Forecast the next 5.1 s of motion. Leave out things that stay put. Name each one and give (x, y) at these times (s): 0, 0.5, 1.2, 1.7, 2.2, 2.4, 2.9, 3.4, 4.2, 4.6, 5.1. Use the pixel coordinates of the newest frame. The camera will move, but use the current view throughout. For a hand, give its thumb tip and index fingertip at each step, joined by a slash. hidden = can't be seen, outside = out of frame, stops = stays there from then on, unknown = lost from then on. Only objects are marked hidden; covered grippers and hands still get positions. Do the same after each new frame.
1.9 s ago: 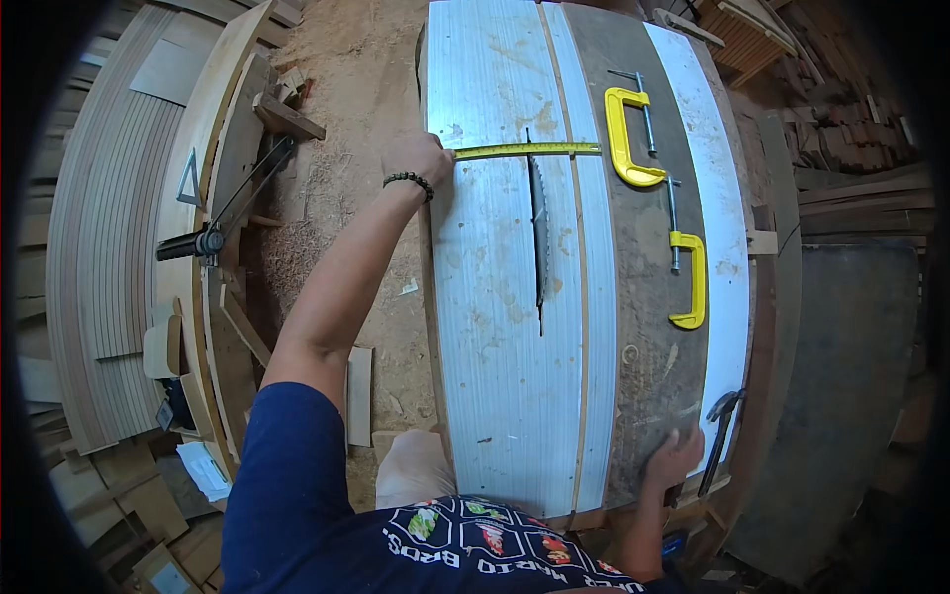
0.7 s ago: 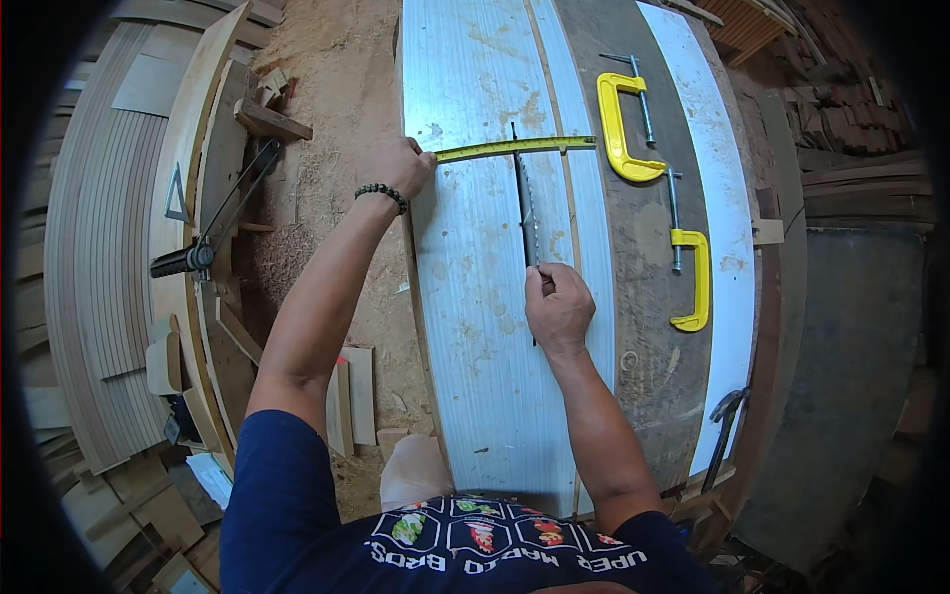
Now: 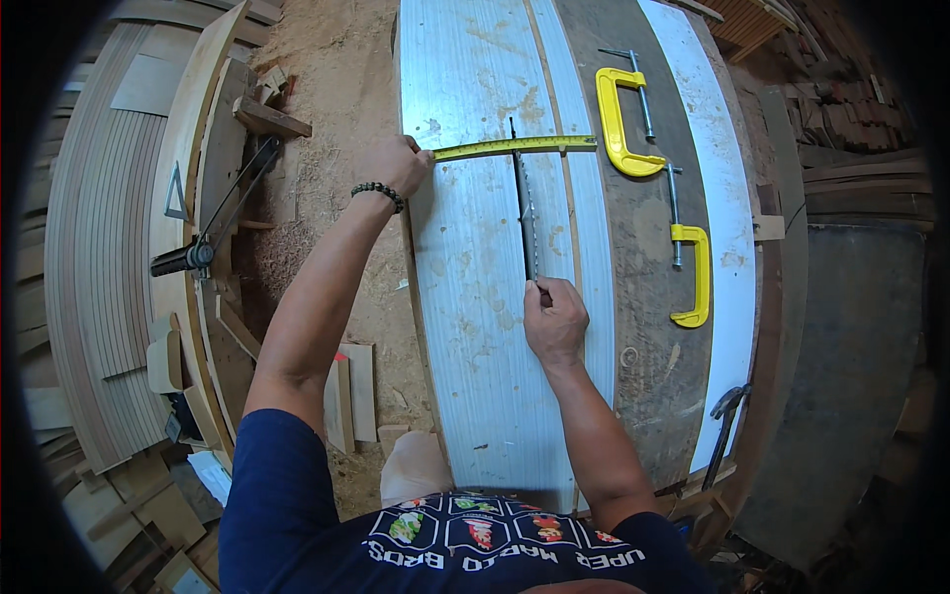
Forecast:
yellow tape measure: (426, 154) (425, 153) (426, 156) (427, 156) (426, 157) (427, 156) (427, 155) (424, 156) (424, 154) (409, 149) (422, 306)
right hand: (534, 285)/(540, 281) (532, 274)/(540, 271) (567, 164)/(578, 181) (568, 160)/(573, 177) (560, 166)/(564, 181) (562, 162)/(569, 180) (571, 158)/(575, 174) (565, 164)/(569, 181) (561, 166)/(566, 180) (594, 210)/(590, 228) (662, 414)/(650, 429)

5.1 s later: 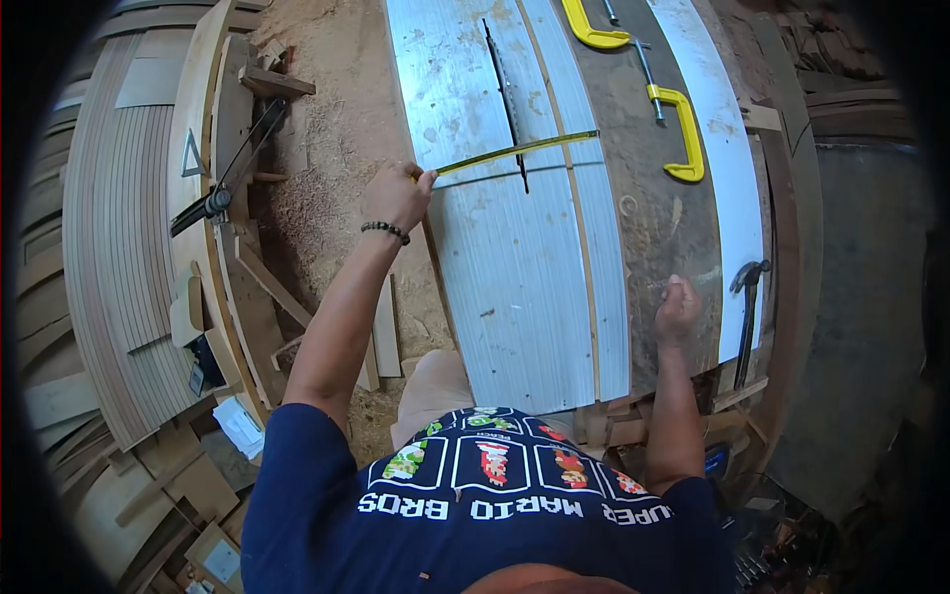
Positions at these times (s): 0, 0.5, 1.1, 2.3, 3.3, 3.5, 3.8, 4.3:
yellow tape measure: (422, 177) (427, 164) (426, 152) stops
left hand: (432, 174)/(418, 176) (437, 166)/(419, 169) (442, 157)/(423, 159) stops
right hand: (676, 276)/(667, 296) (696, 342)/(687, 357) (725, 352)/(720, 355) (727, 339)/(721, 340) (730, 335)/(722, 335) stops

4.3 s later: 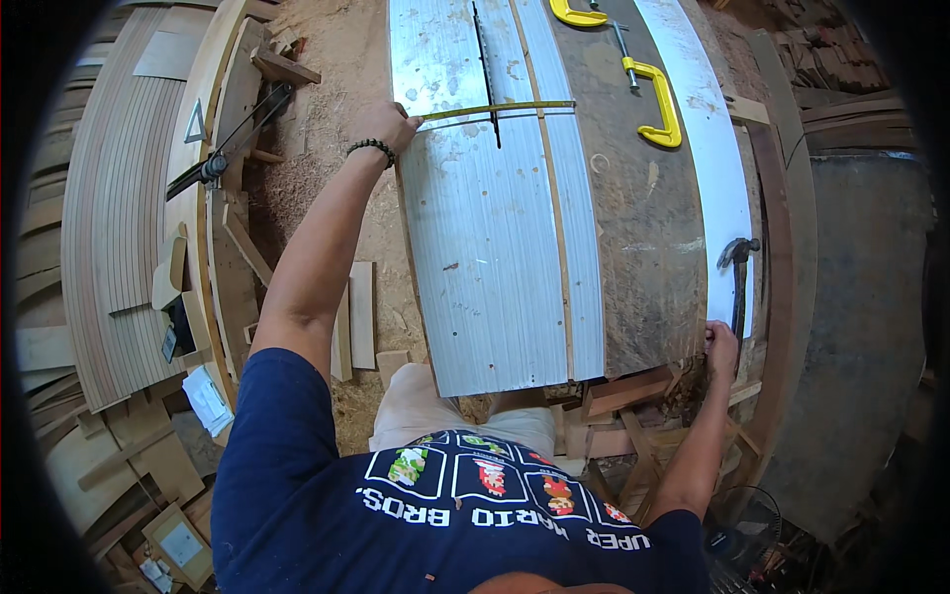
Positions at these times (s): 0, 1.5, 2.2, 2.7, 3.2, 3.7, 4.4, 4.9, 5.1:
yellow tape measure: (405, 114) (406, 37) (403, 36) stops
left hand: (419, 119)/(403, 123) (407, 35)/(397, 41) stops
right hand: (717, 320)/(705, 325) (629, 205)/(632, 214) (509, 70)/(515, 78) (521, 40)/(532, 52) (511, 18)/(521, 32) (515, 16)/(522, 28) (522, 17)/(530, 31) (520, 16)/(528, 32) (524, 32)/(531, 50)

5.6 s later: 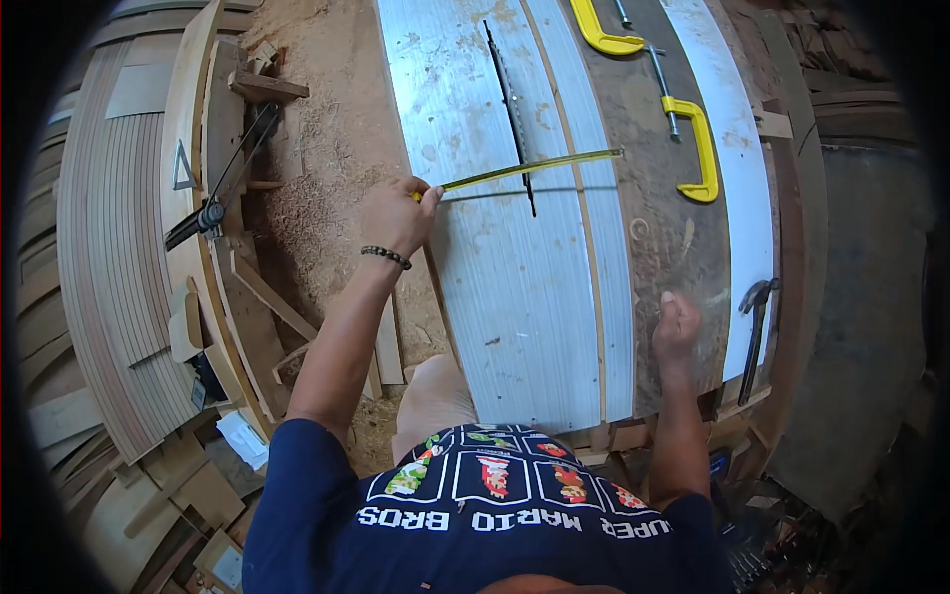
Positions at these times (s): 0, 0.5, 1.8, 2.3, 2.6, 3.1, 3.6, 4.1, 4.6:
yellow tape measure: (422, 193) (429, 179) (429, 170) stops
long brown board: (653, 137) (653, 137) (650, 119) (648, 118) (647, 117) (647, 120) (649, 125) (650, 127) (659, 151)
left hand: (437, 187)/(424, 190) (441, 181)/(425, 183) (442, 178)/(424, 176) stops
right hand: (667, 293)/(668, 316) (682, 358)/(680, 378) (733, 356)/(731, 354) (735, 354)/(727, 353) (731, 357)/(724, 353) (728, 354)/(724, 353) (727, 354)/(724, 353) (728, 355)/(725, 353) (612, 404)/(624, 407)

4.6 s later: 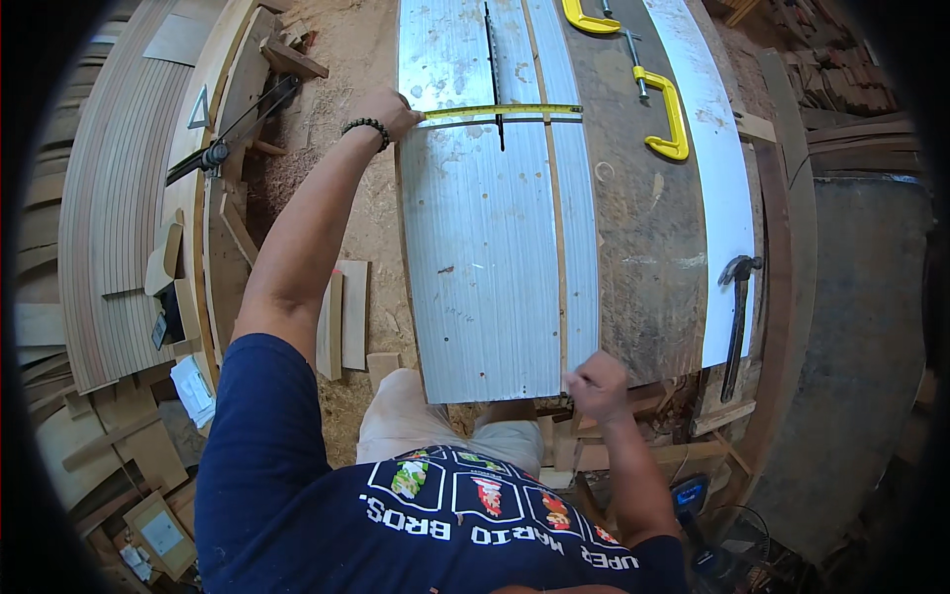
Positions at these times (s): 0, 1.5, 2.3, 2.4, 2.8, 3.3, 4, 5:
yellow tape measure: (411, 110) hidden (408, 110) (408, 110) (408, 111) (409, 113) (438, 162) (482, 243)
yellow C-clamp: (672, 111) (672, 111) (672, 111) (672, 111) (672, 111) (672, 111) (674, 113) (652, 341)
right hand: (573, 368)/(588, 375) (554, 363)/(568, 374) (553, 364)/(567, 376) (553, 364)/(567, 376) (606, 341)/(608, 351) (678, 321)/(681, 325) (679, 152)/(694, 154) (654, 340)/(650, 313)

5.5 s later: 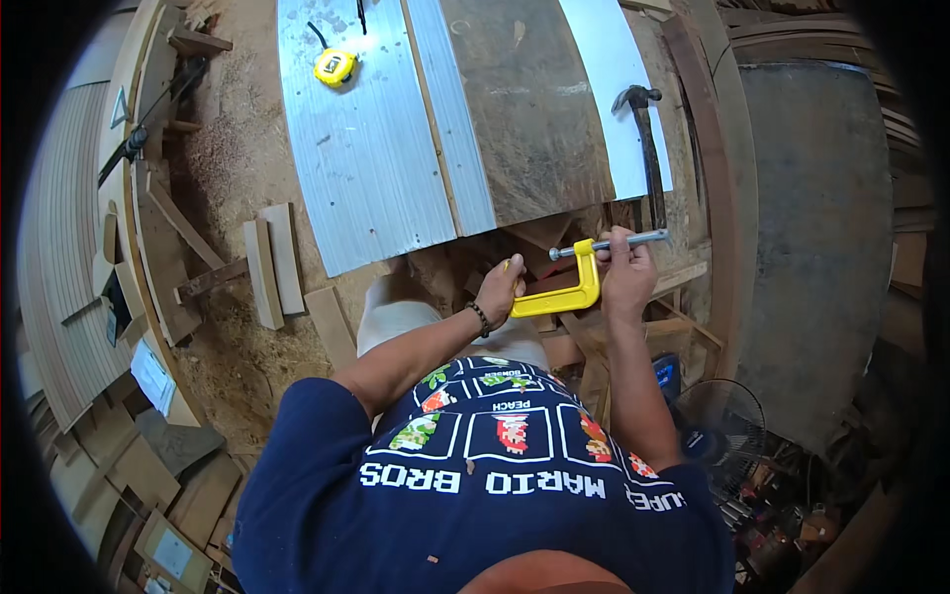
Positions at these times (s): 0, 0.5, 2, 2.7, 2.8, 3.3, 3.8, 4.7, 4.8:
yellow C-clamp: (564, 296) (539, 239) (541, 224) (544, 226) (544, 226) (548, 217) (547, 223) stops
left hand: (519, 256)/(524, 276) (505, 232)/(516, 223) (513, 205)/(525, 199) (512, 224)/(521, 219) (511, 223)/(520, 217) (514, 212)/(520, 209) (519, 216)/(523, 215) (518, 228)/(517, 228) (517, 231)/(516, 231)
right hand: (617, 232)/(610, 232) (555, 212)/(555, 192) (544, 199)/(551, 179) (545, 199)/(557, 192) (544, 198)/(561, 190) (542, 194)/(559, 174) (548, 196)/(563, 181) (545, 197)/(554, 178) (549, 194)/(560, 170)

